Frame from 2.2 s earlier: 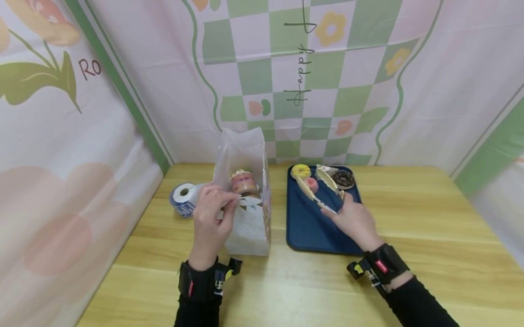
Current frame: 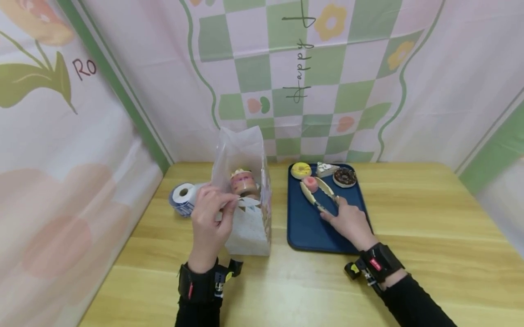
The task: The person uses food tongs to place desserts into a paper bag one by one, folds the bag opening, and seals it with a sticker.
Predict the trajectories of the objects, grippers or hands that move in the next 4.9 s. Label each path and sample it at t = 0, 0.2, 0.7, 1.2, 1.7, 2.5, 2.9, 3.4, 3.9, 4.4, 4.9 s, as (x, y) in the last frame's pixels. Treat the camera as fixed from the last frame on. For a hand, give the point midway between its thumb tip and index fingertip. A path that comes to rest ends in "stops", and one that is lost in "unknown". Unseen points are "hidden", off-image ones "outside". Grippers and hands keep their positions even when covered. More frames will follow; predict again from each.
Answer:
cream-tipped food tongs: (326, 202) (327, 201) (328, 195) (326, 187) (323, 181) (315, 175) (306, 176) (292, 182) (279, 187) (277, 189) (294, 184)
small pink donut: (310, 183) (312, 183) (310, 174) (305, 162) (299, 150) (288, 142) (276, 139) (259, 147) (243, 154) hidden hidden
right hand: (341, 206) (342, 205) (343, 202) (340, 197) (337, 191) (328, 189) (321, 192) (309, 199) (300, 207) (300, 210) (312, 203)

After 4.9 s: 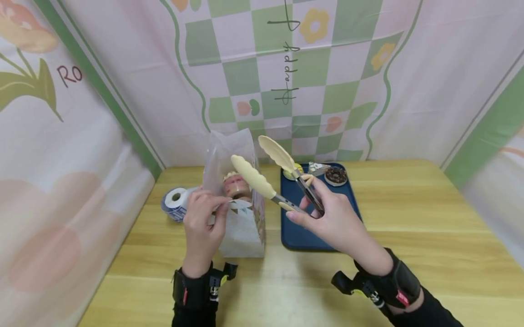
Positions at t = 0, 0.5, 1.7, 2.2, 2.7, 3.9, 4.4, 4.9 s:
cream-tipped food tongs: (283, 183) (319, 178) (353, 177) (353, 179) (352, 185) (349, 192) stops
right hand: (302, 202) (332, 191) (365, 190) (364, 192) (362, 197) (361, 201) (362, 201) (365, 199)

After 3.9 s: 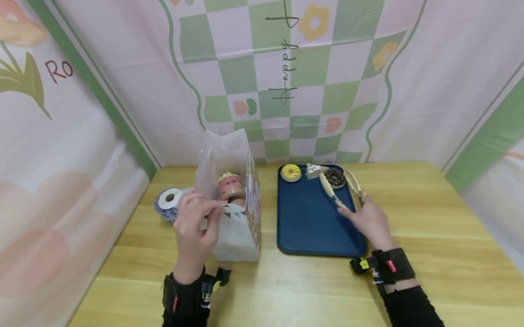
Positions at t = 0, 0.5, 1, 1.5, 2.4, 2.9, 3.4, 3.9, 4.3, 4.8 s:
cream-tipped food tongs: (347, 195) (346, 195) (348, 194) (347, 191) (348, 185) (346, 181) (338, 181) (327, 177) (315, 174) (295, 177)
chocolate sprinkle donut: (334, 178) (334, 178) (337, 177) (335, 173) (332, 164) (328, 157) (318, 153) (302, 146) (285, 142) (262, 146)
right hand: (359, 204) (360, 205) (363, 202) (360, 203) (360, 199) (357, 197) (351, 197) (342, 194) (330, 194) (312, 195)

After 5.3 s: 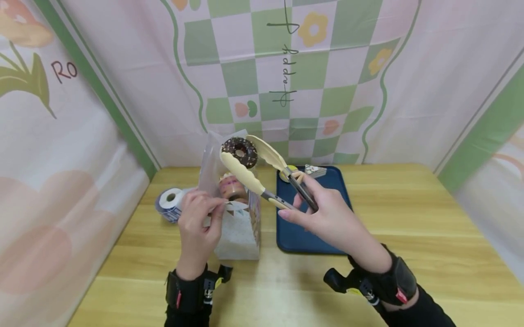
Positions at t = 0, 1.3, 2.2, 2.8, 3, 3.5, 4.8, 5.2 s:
cream-tipped food tongs: (275, 183) (311, 176) (326, 176) (327, 179) (328, 180) (325, 183) (326, 187) (325, 187)
chocolate sprinkle donut: (239, 153) (224, 198) stops
right hand: (293, 202) (325, 195) (335, 189) (337, 191) (337, 193) stops

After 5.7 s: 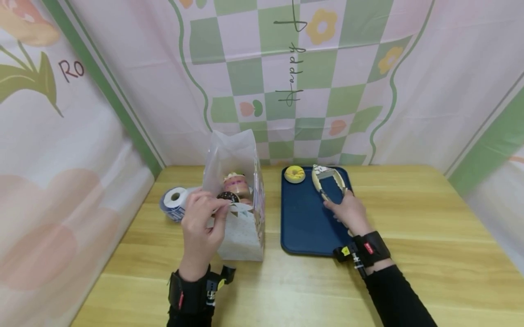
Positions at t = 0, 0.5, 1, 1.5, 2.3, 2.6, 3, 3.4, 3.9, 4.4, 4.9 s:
cream-tipped food tongs: (332, 188) (334, 185) (334, 182) (333, 179) (327, 174) (323, 171) (316, 170) (307, 173) (294, 178) (269, 189) (277, 184)
white decorated cake slice: (323, 172) (324, 167) (322, 161) (319, 153) (307, 142) (301, 138) (290, 134) (278, 135) (263, 138) (229, 156) (246, 203)
right hand: (347, 195) (347, 194) (344, 193) (344, 190) (340, 187) (336, 185) (331, 188) (323, 192) (310, 201) (290, 208) (295, 201)

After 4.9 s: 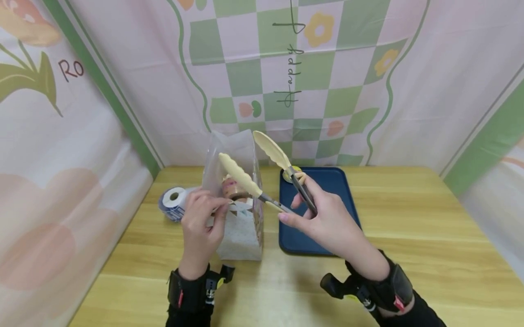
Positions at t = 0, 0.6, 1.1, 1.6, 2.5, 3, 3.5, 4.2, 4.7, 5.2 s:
cream-tipped food tongs: (275, 183) (297, 170) (300, 174) (301, 176) (301, 184) (303, 186) stops
right hand: (293, 200) (311, 187) (311, 186) (312, 188) (316, 189) (319, 191) stops

